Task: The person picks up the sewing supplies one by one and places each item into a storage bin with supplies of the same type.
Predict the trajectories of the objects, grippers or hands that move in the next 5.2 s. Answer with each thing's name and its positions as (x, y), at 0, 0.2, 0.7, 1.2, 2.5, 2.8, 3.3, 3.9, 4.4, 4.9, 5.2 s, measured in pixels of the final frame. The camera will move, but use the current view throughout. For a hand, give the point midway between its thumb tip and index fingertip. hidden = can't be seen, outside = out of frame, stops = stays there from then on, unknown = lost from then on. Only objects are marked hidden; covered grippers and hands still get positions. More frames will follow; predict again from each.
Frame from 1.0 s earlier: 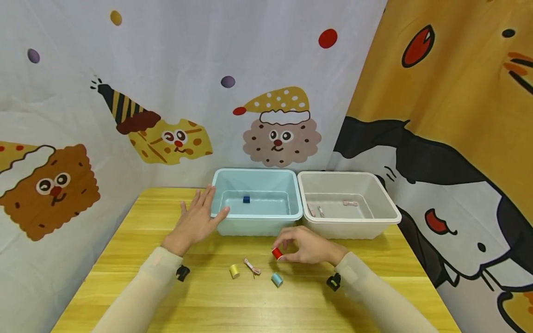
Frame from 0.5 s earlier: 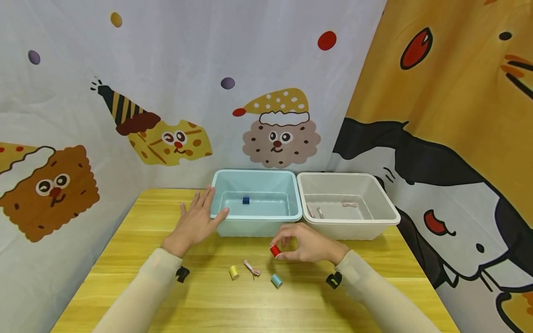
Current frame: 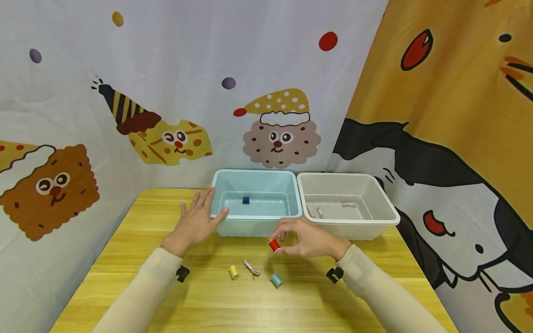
red thread spool: (274, 245) (275, 241) (274, 234) (273, 222) (267, 198) (264, 194) (263, 185) (263, 180) (263, 179) (264, 204) (264, 204)
right hand: (275, 248) (276, 246) (274, 238) (273, 226) (267, 202) (264, 197) (263, 188) (262, 183) (263, 180) stops

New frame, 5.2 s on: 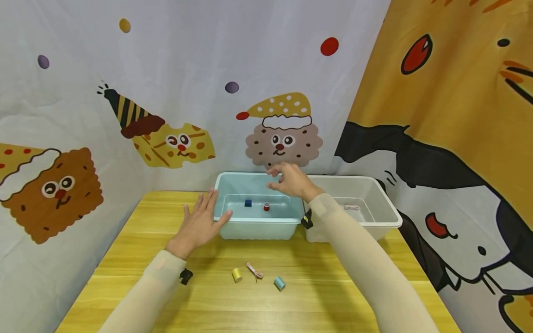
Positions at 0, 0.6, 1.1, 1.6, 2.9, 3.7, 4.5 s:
right hand: (268, 181) (269, 190) (270, 215) (271, 251) (277, 287) (278, 288) (278, 279)

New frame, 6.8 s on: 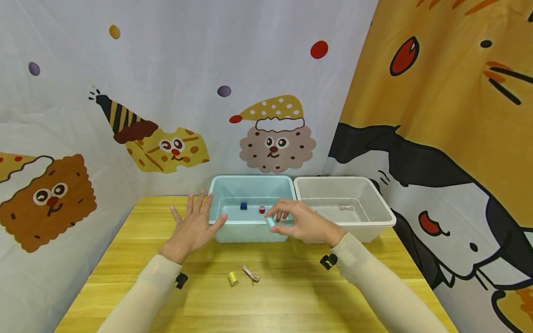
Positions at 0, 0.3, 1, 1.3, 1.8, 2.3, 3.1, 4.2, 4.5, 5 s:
light blue thread spool: (271, 222) (270, 214) (267, 200) (264, 193) (265, 186) (268, 183) (273, 179) (274, 210) stops
right hand: (268, 227) (268, 218) (265, 203) (263, 198) (263, 189) (266, 185) (270, 181) (273, 179) (274, 181) (273, 186)

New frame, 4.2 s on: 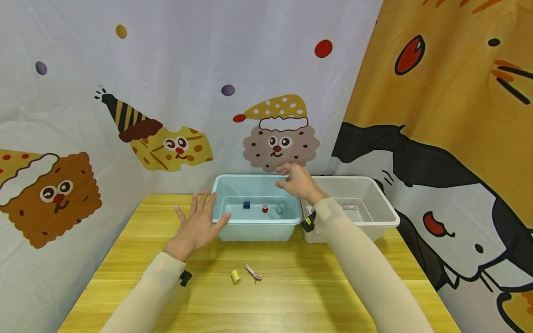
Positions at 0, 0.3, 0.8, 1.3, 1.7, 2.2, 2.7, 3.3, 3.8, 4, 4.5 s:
right hand: (276, 178) (277, 180) (276, 185) (273, 193) (271, 200) (270, 208) (269, 217) (265, 233) (260, 258) (258, 264) (253, 270)

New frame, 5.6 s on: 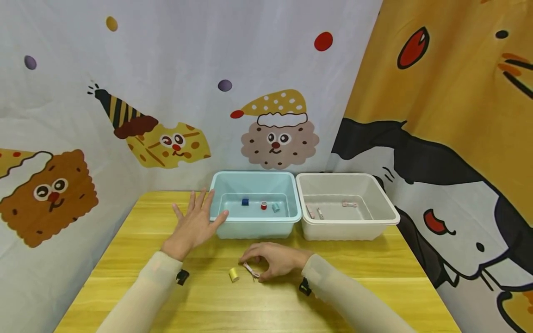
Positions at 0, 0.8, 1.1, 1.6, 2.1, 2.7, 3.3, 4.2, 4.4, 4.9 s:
pink ribbon bundle: (251, 271) (250, 272) (250, 273) (251, 274) (253, 273) (251, 267) (255, 255) (273, 231) (279, 224) (294, 212)
right hand: (249, 273) (249, 276) (250, 276) (251, 280) (253, 278) (250, 272) (254, 260) (272, 235) (278, 229) (292, 215)

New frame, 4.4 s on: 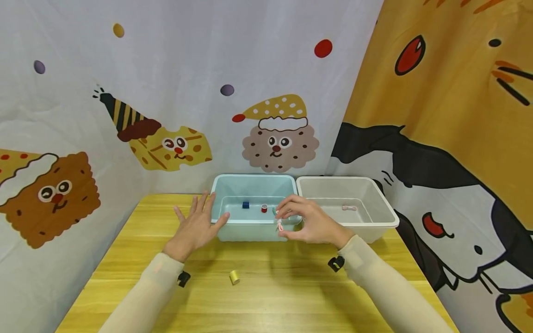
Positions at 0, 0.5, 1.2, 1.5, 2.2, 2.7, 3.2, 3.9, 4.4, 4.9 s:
pink ribbon bundle: (280, 226) (294, 214) (311, 199) (318, 194) (331, 189) (336, 185) (338, 186) (320, 216) stops
right hand: (279, 230) (293, 216) (310, 200) (317, 196) (331, 189) (336, 185) (337, 187) (337, 191) (335, 191) (333, 194)

